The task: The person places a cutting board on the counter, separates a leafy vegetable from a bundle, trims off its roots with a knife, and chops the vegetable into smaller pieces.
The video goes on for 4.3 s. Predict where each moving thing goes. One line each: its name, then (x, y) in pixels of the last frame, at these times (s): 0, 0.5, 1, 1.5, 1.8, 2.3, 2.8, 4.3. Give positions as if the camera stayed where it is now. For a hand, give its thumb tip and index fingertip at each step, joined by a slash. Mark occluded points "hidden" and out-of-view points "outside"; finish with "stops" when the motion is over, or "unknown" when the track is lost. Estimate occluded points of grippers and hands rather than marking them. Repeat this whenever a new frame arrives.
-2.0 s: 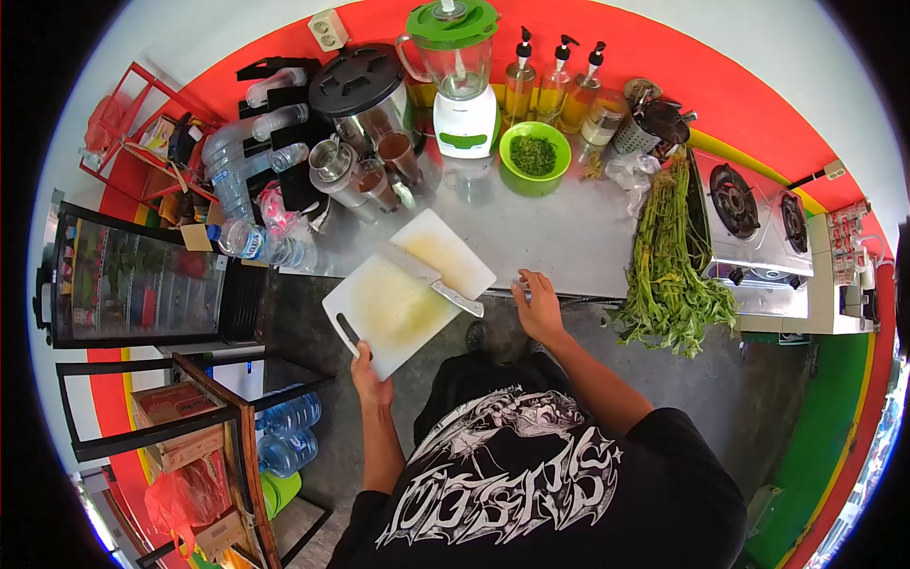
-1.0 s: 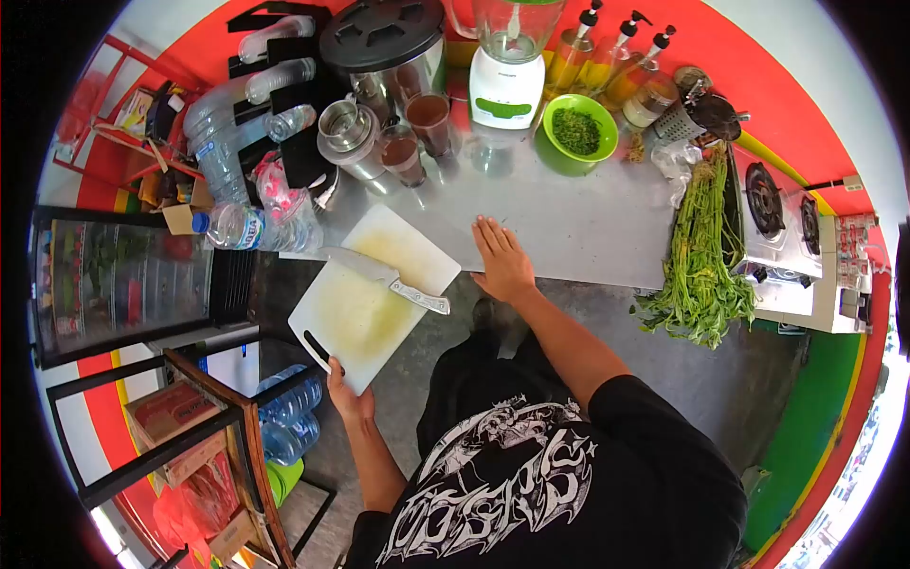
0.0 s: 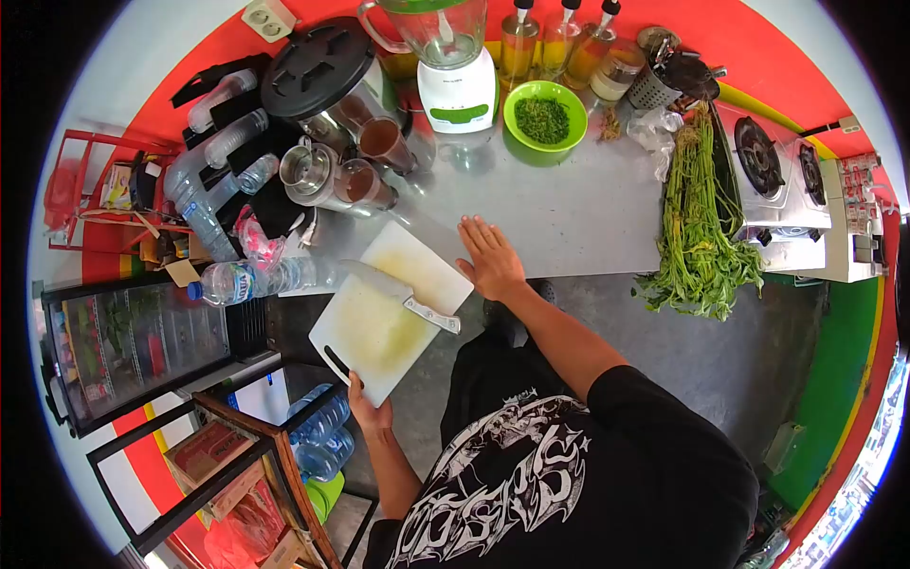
white cutting board: (391, 312) (411, 287) (432, 286) (415, 298) (440, 279) (470, 268) (476, 258) (543, 231)
kitchen knife: (402, 294) (422, 272) (442, 270) (430, 283) (457, 265) (489, 255) (488, 249) (593, 214)
left hand: (350, 372)/(361, 357) (368, 351)/(380, 335) (395, 358)/(404, 340) (380, 372)/(389, 354) (397, 349)/(410, 334) (421, 328)/(436, 316) (428, 319)/(441, 307) (490, 249)/(501, 250)
right hand: (461, 260)/(464, 224) (536, 243)/(529, 215) (580, 191)/(589, 161) (469, 233)/(460, 201) (528, 207)/(527, 174) (579, 207)/(582, 173) (599, 212)/(582, 182) (680, 169)/(640, 154)

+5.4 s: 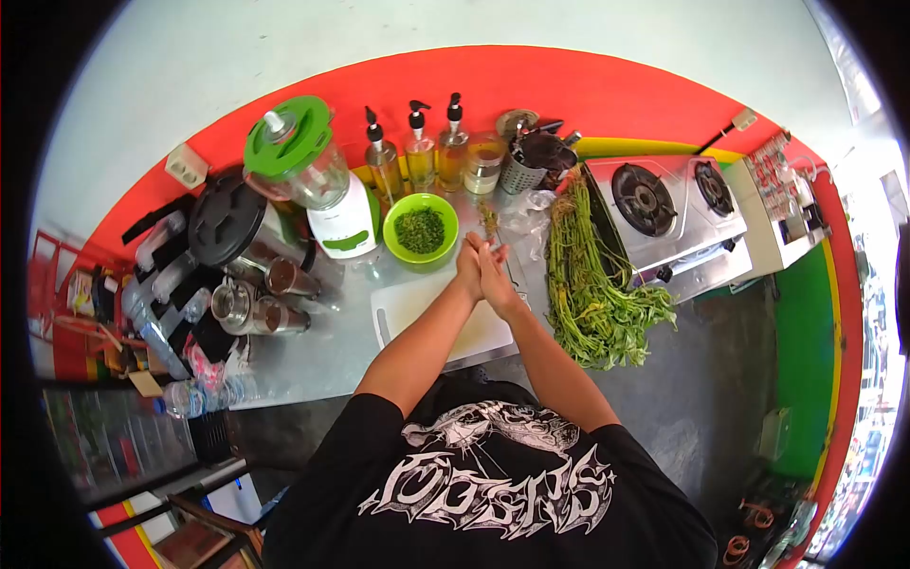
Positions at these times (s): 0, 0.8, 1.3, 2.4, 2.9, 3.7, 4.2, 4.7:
left hand: (466, 232)/(490, 236) (550, 262)/(547, 260) (554, 261)/(547, 259) (557, 242)/(551, 239) (573, 247)/(565, 246) (573, 255)/(567, 256) stops
right hand: (483, 246)/(470, 236) (568, 267)/(563, 264) (574, 271)/(569, 254) (574, 253)/(576, 255) (576, 258)/(576, 255) (576, 259)/(575, 255) (581, 249)/(581, 239) (580, 244)/(577, 245)

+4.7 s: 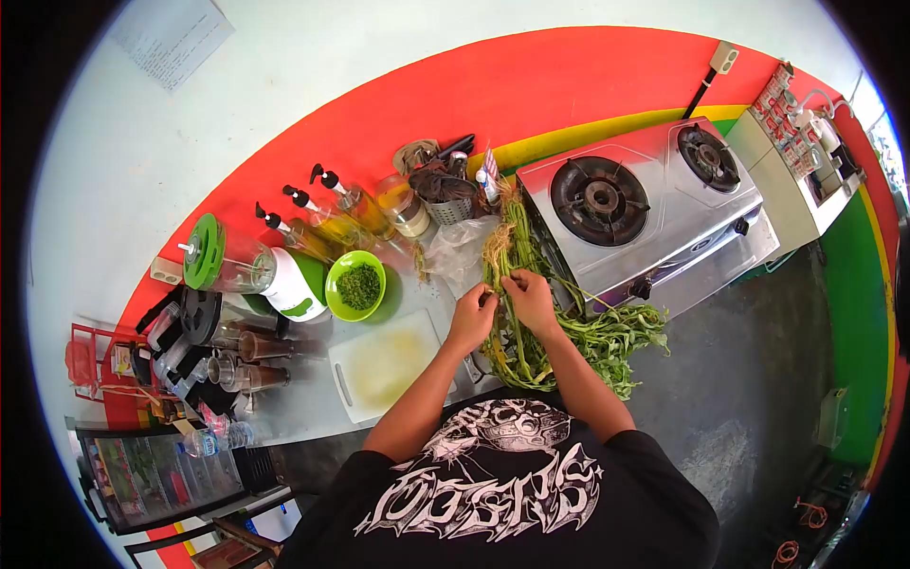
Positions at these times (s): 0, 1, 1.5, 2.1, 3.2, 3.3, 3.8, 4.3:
bundle of leafy greens: (543, 306) (543, 308) (540, 311) (541, 314) (541, 330) (540, 331) (532, 318) (536, 319)
leafy green stalk: hidden hidden hidden hidden (514, 334) (518, 333) (554, 317) (615, 320)
vegetable root end: hidden hidden hidden hidden hidden hidden (582, 217) (660, 188)
left hand: (496, 295)/(494, 298) (481, 283)/(481, 289) (472, 285)/(475, 290) (487, 296)/(491, 289) (505, 353)/(520, 339) (510, 355)/(522, 341) (510, 349)/(520, 335) (514, 341)/(517, 328)
right hand: (506, 279)/(507, 279) (519, 288)/(516, 293) (532, 289)/(535, 295) (519, 301)/(528, 283) (514, 346)/(517, 356) (520, 346)/(520, 355) (543, 336)/(540, 349) (610, 326)/(596, 339)

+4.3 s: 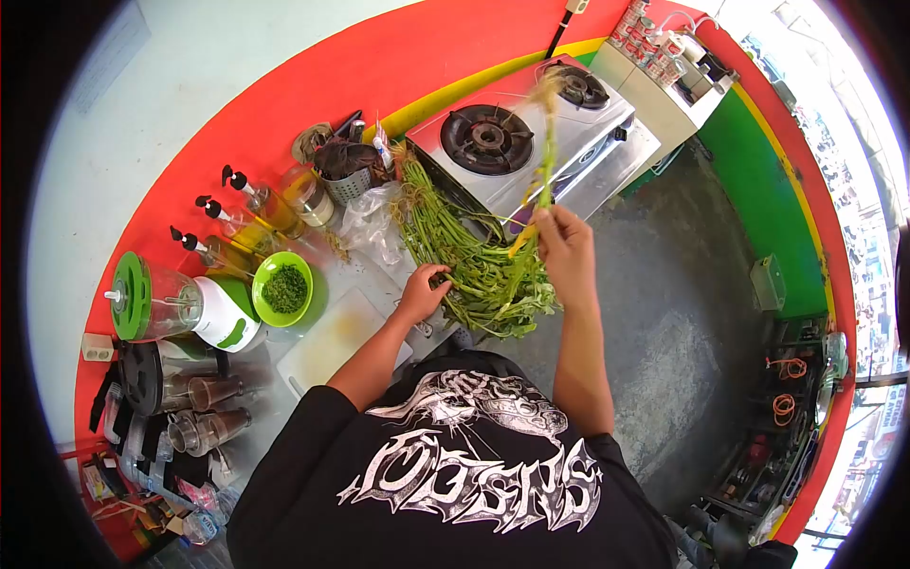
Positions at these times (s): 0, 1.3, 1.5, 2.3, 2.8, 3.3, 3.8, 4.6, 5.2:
bundle of leafy greens: (462, 256) (473, 258) (472, 252) (471, 252) (477, 251) (486, 259) (471, 247) stops
leafy green stalk: (542, 206) (619, 208) (647, 200) (606, 183) (652, 224) (732, 212) (657, 173) (317, 401) (275, 427)
vegetable root end: (547, 92) (591, 76) (605, 67) (513, 31) (590, 133) (742, 101) (590, 29) (214, 355) (297, 336)
left hand: (449, 283)/(448, 271) (492, 327)/(498, 300) (487, 320)/(496, 290) (471, 281)/(476, 275) (463, 216)/(464, 209) (495, 282)/(496, 256) (503, 273)/(493, 248) (282, 412)/(291, 399) (282, 409)/(275, 402)
right hand: (540, 212)/(531, 229) (624, 195)/(612, 220) (648, 189)/(639, 219) (607, 172)/(597, 201) (658, 221)/(653, 239) (744, 197)/(734, 201) (663, 169)/(649, 168) (341, 372)/(340, 372) (392, 325)/(394, 300)

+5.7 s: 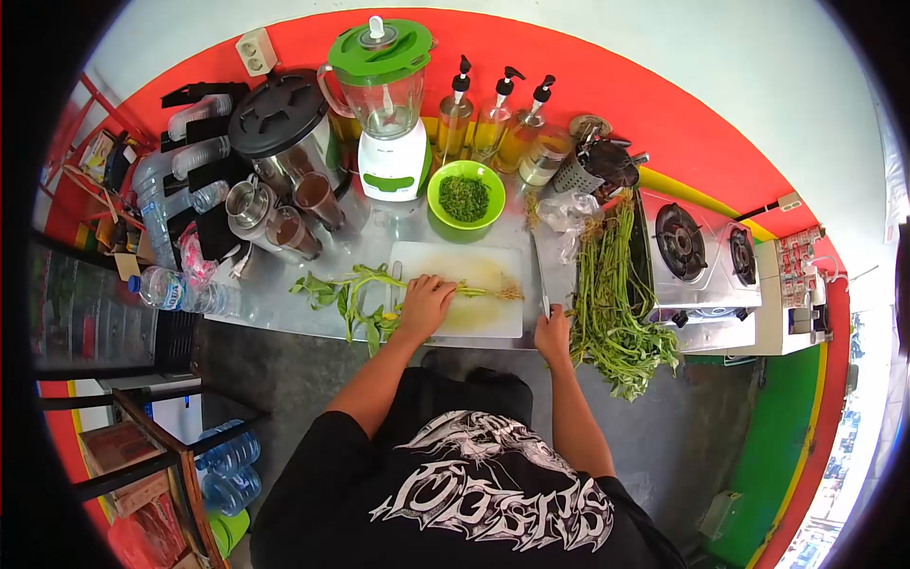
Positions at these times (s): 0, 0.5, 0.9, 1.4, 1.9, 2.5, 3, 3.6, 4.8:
kitchen knife: (540, 277) (487, 287) (481, 288) (478, 283) (480, 276) (539, 279) (539, 294) stops
leafy green stalk: (398, 284) (396, 285) (394, 287) (392, 286) (385, 284) (385, 287) (384, 295) (380, 294) (375, 282)
vegetable root end: (505, 292) (505, 291) (503, 289) (503, 280) (503, 273) (503, 273) (506, 271) (528, 229) (524, 226)
left hand: (453, 297)/(454, 289) (449, 297)/(457, 286) (447, 297)/(454, 286) (449, 299)/(458, 287) (447, 293)/(452, 282) (449, 293)/(454, 280) (450, 291)/(452, 277) (449, 290)/(448, 276) (406, 291)/(404, 283)
right hand: (543, 316)/(550, 307) (493, 324)/(501, 328) (482, 325)/(494, 323) (472, 317)/(485, 319) (474, 308)/(488, 308) (534, 308)/(543, 311) (516, 285)/(524, 259) (527, 225)/(531, 226) (449, 291)/(457, 282)

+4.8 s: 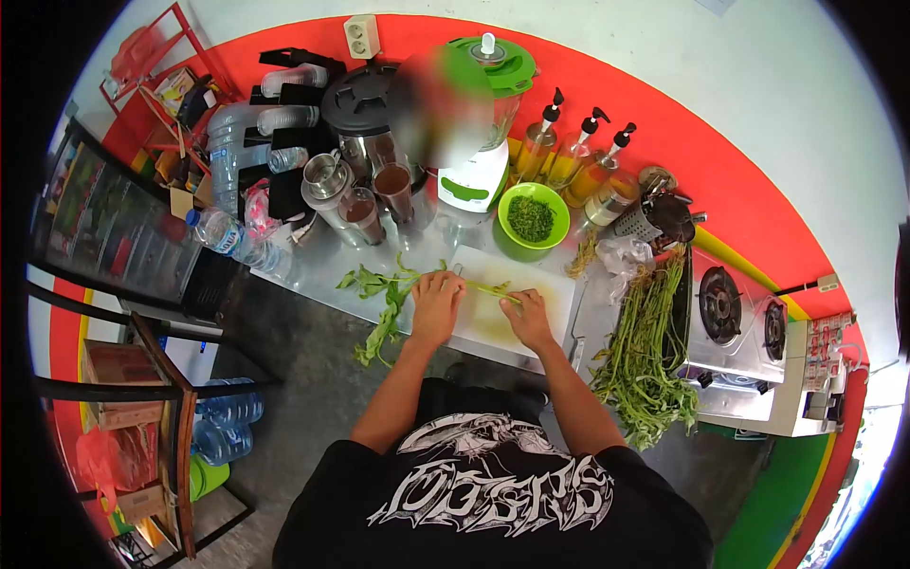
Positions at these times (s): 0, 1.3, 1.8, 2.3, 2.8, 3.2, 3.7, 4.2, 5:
leafy green stalk: (427, 282) (432, 280) (431, 276) (432, 278) (432, 278) (432, 278) (415, 276) (416, 281) (500, 266)
leafy green stalk: hidden (466, 296) (499, 293) (664, 269) (663, 300) (661, 300) stops
left hand: (462, 295)/(462, 287) (450, 298)/(450, 287) (485, 303)/(489, 285) (521, 330)/(530, 301) (530, 343)/(538, 325) (481, 330)/(483, 315) (414, 326)/(411, 313) (433, 296)/(436, 284) (516, 276)/(515, 263)
right hand: (500, 306)/(509, 299) (539, 319)/(543, 305) (519, 309)/(520, 301) (667, 326)/(653, 325) (649, 348)/(673, 348) (556, 332)/(574, 313) (488, 310)/(493, 284) (477, 335)/(477, 328) (572, 356)/(590, 342)

